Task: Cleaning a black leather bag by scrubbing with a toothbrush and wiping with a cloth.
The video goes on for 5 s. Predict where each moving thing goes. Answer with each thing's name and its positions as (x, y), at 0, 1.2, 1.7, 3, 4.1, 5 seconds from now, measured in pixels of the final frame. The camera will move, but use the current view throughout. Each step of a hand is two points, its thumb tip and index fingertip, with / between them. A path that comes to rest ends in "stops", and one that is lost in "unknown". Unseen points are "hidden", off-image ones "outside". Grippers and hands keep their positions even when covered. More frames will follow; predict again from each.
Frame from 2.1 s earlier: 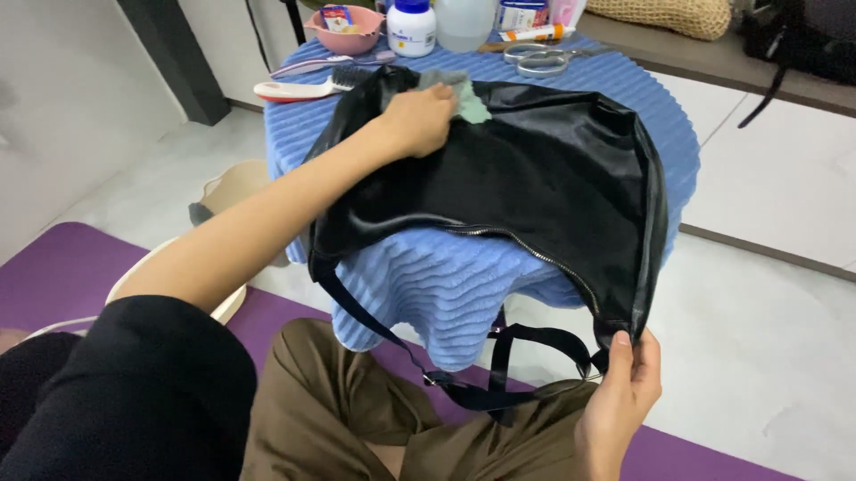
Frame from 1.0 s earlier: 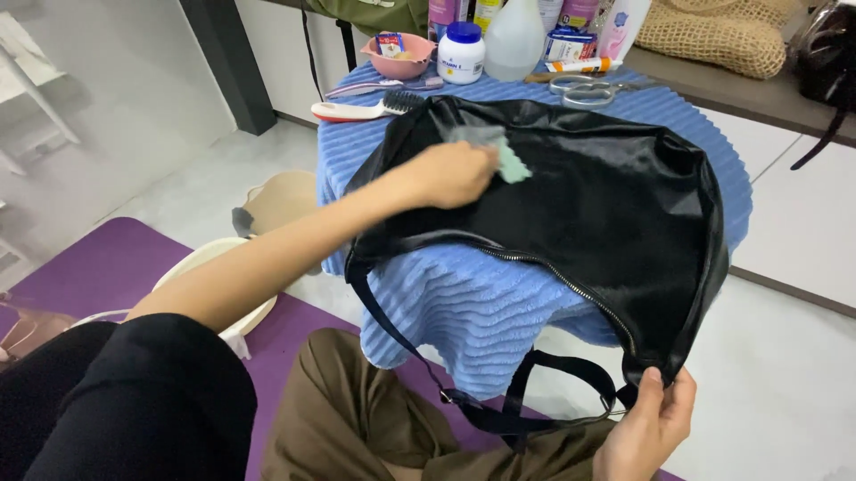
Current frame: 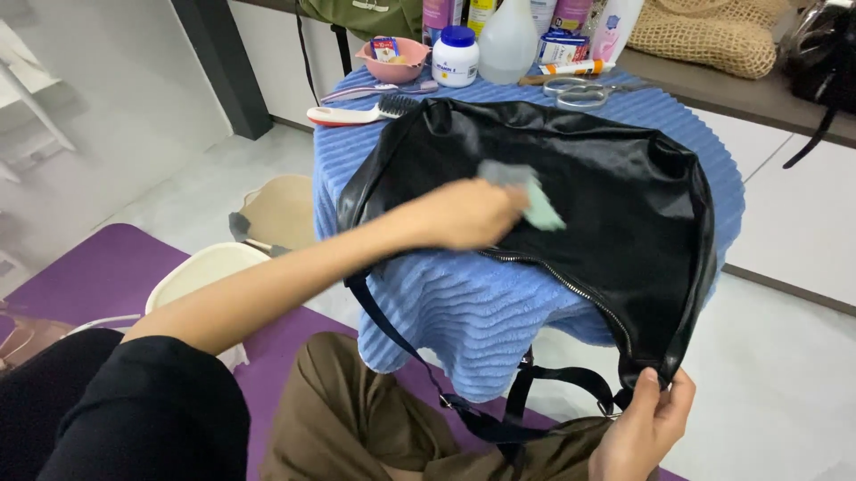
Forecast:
black leather shoulder bag: (551, 180) (527, 163) (530, 190) (525, 181) (515, 179) (519, 196)
green and grey cleaning cloth: (524, 194) (577, 187) (492, 229) (651, 239) (549, 219) (501, 144)
left hand: (509, 217)/(514, 215) (564, 217)/(584, 195) (453, 246)/(495, 235) (618, 259)/(661, 247) (555, 258)/(537, 254) (476, 170)/(479, 139)
right hand: (652, 381)/(657, 362) (667, 380)/(671, 365) (671, 373)/(677, 364) (648, 365)/(658, 355) (656, 352)/(671, 343) (661, 354)/(677, 345)

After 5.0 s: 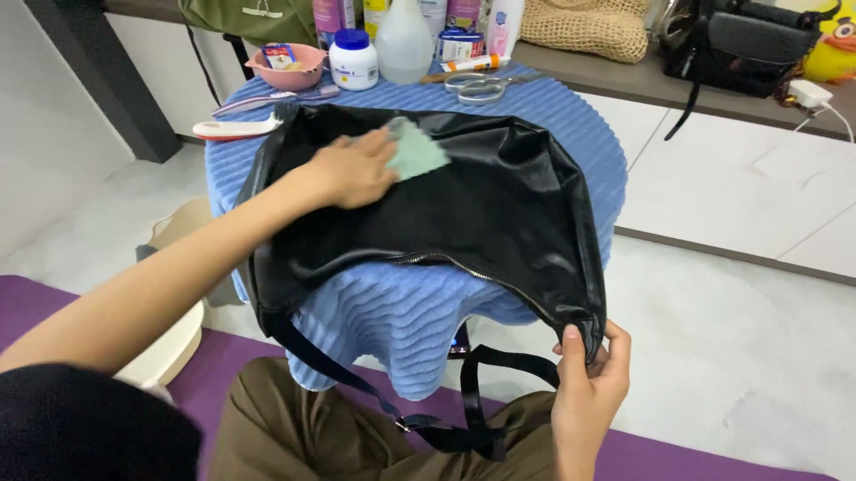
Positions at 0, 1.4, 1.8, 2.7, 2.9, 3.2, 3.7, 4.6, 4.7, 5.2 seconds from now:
black leather shoulder bag: (428, 200) (405, 160) (402, 169) (368, 165) (373, 170) (390, 144) (437, 153) (461, 176) (463, 179) (449, 166)
green and grey cleaning cloth: (411, 150) (338, 292) (302, 212) (295, 272) (298, 173) (404, 217) (481, 246) (379, 75) (400, 101) (465, 270)
left hand: (390, 177)/(389, 146) (305, 317)/(329, 287) (279, 249)/(291, 214) (277, 343)/(288, 278) (280, 229)/(291, 182) (374, 265)/(384, 209) (443, 286)/(471, 240) (367, 109)/(365, 73) (385, 132)/(385, 85) (433, 315)/(461, 270)
right hand: (572, 331)/(586, 320) (444, 229)/(441, 205) (337, 346)/(342, 320) (324, 316)/(317, 338) (370, 282)/(354, 286) (457, 275)/(442, 289) (532, 310)/(520, 327) (490, 339)/(504, 357) (482, 340)/(501, 367) (499, 337)/(480, 323)

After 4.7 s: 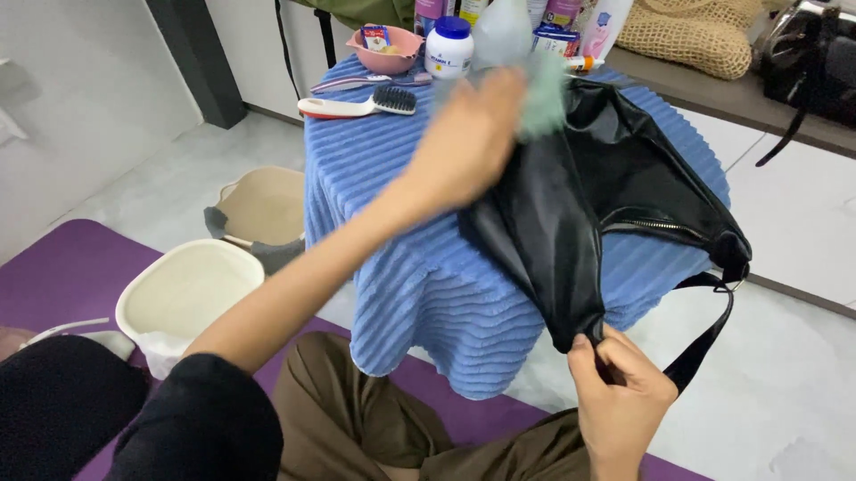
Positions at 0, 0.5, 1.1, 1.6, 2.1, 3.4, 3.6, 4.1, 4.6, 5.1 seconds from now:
black leather shoulder bag: (582, 180) (570, 166) (568, 165) (579, 166) (517, 167) (738, 22) (561, 170) (566, 183) (604, 152) (615, 152)
green and grey cleaning cloth: (532, 94) (589, 276) (577, 243) (486, 169) (400, 34) (536, 20) (472, 65) (527, 60) (626, 34) (510, 121)
left hand: (509, 123)/(520, 75) (547, 316)/(585, 275) (533, 262)/(566, 236) (440, 166)/(460, 182) (371, 9)/(367, 23) (548, 40)/(540, 20) (456, 77)/(454, 64) (526, 104)/(500, 92) (584, 46)/(603, 13) (507, 151)/(494, 114)
right hand: (579, 347)/(599, 377) (600, 346)/(578, 329) (620, 320)/(602, 299) (545, 329)/(530, 297) (701, 265)/(721, 253) outside (751, 337)/(668, 288) (555, 406)/(569, 316) (552, 298)/(620, 237) (551, 302)/(573, 279)

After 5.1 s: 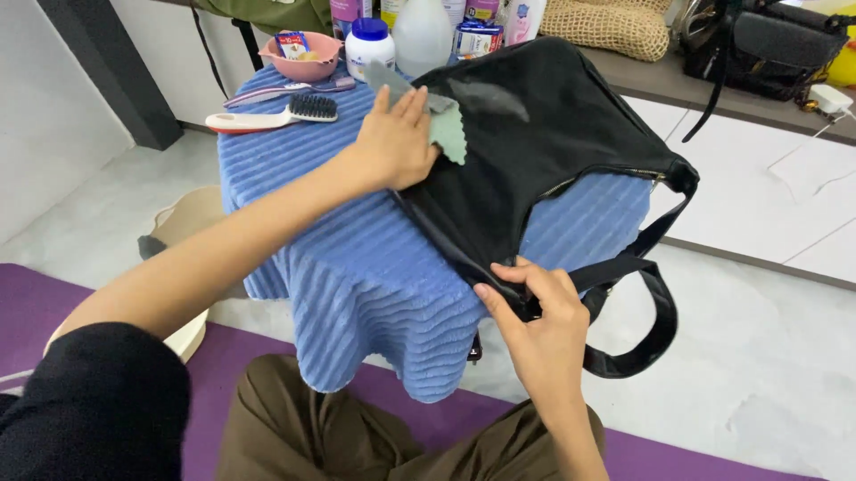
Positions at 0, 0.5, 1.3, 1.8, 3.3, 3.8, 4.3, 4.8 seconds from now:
black leather shoulder bag: (522, 140) (530, 143) (526, 126) (510, 133) (515, 153) (543, 160) (525, 182) (541, 183)
green and grey cleaning cloth: (435, 118) (489, 106) (526, 163) (331, 120) (352, 148) (416, 89) (368, 99) (437, 67)
left hand: (435, 148)/(420, 112) (487, 124)/(476, 101) (518, 180)/(513, 180) (263, 75)/(313, 75) (401, 128)/(406, 98) (451, 116)/(446, 95) (374, 38)/(386, 36) (429, 114)/(435, 64)
right hand: (479, 295)/(498, 269) (477, 293)/(492, 275) (475, 289)/(492, 267) (525, 255)/(531, 268) (480, 280)/(508, 263) (443, 130)/(475, 100) (491, 91)/(506, 105) (496, 118)/(502, 129)

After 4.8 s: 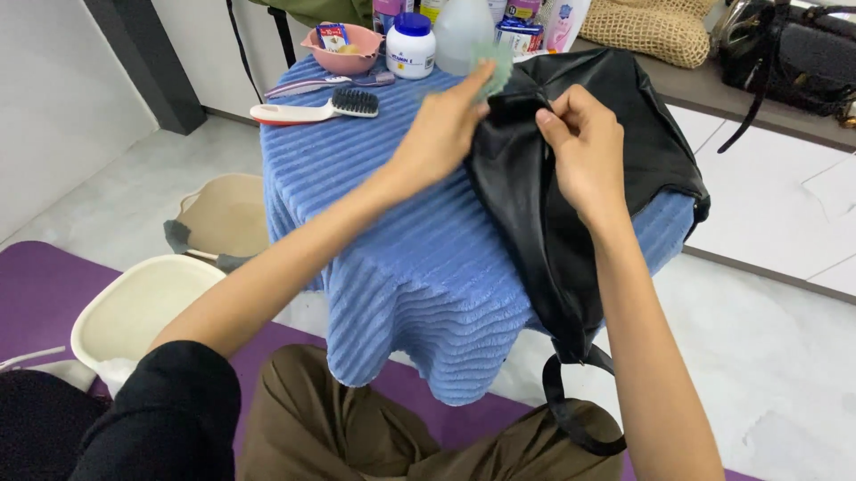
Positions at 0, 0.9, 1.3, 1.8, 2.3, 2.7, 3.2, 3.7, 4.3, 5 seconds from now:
black leather shoulder bag: (588, 187) (579, 203) (576, 220) (575, 177) (563, 206) (565, 202) (585, 190) (527, 170) (560, 126) (546, 140)
green and grey cleaning cloth: (492, 67) (478, 118) (475, 189) (480, 200) (508, 84) (501, 151) (512, 198) (472, 107) (571, 168) (697, 245)
left hand: (480, 113)/(491, 64) (505, 152)/(492, 133) (506, 246)/(489, 230) (507, 245)/(519, 230) (519, 133)/(532, 76) (483, 202)/(530, 165) (566, 253)/(515, 222) (441, 149)/(470, 131) (481, 44)/(490, 13) (684, 250)/(700, 235)
right hand: (546, 120)/(553, 131) (532, 253)/(512, 246) (596, 52)/(611, 116) (608, 12)/(623, 26) (534, 19)/(543, 43) (552, 23)/(559, 44) (691, 138)/(683, 143) (652, 174)/(672, 135) (724, 237)/(715, 261) (690, 228)/(651, 237)

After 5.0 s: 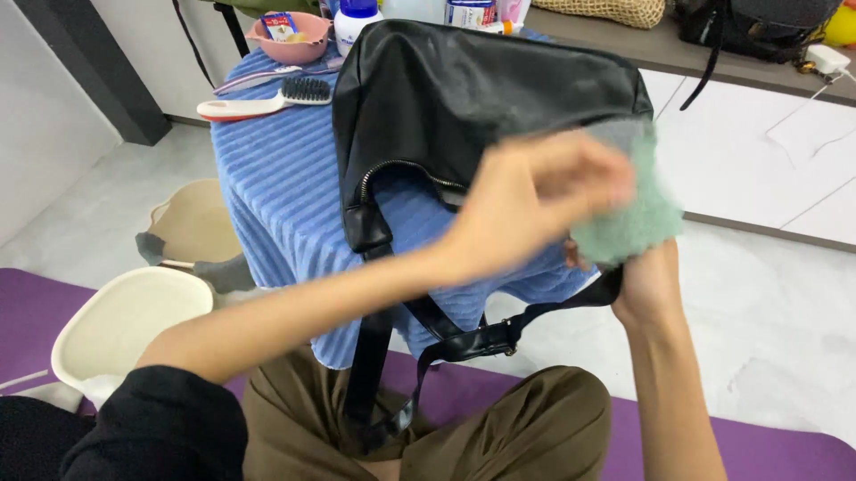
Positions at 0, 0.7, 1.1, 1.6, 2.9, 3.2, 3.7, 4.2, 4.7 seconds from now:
black leather shoulder bag: (481, 107) (488, 116) (499, 121) (492, 112) (486, 112) (472, 98) (478, 100) (478, 106) (483, 112)
green and grey cleaning cloth: (626, 194) (558, 171) (437, 204) (400, 105) (487, 92) (559, 204) (558, 198) (528, 183) (409, 146)
left hand: (615, 200)/(628, 184) (518, 181)/(529, 169) (421, 202)/(419, 192) (375, 91)/(375, 91) (455, 55)/(473, 37) (557, 192)/(552, 169) (539, 200)/(574, 184) (512, 184)/(517, 177) (389, 138)/(392, 136)
right hand: (626, 181)/(592, 194) (687, 200)/(649, 210) (692, 218)/(660, 212) (574, 248)/(578, 252) (553, 215)/(560, 214) (576, 215)/(585, 197) (569, 253)/(601, 212) (600, 252)/(639, 222) (598, 259)/(636, 231)

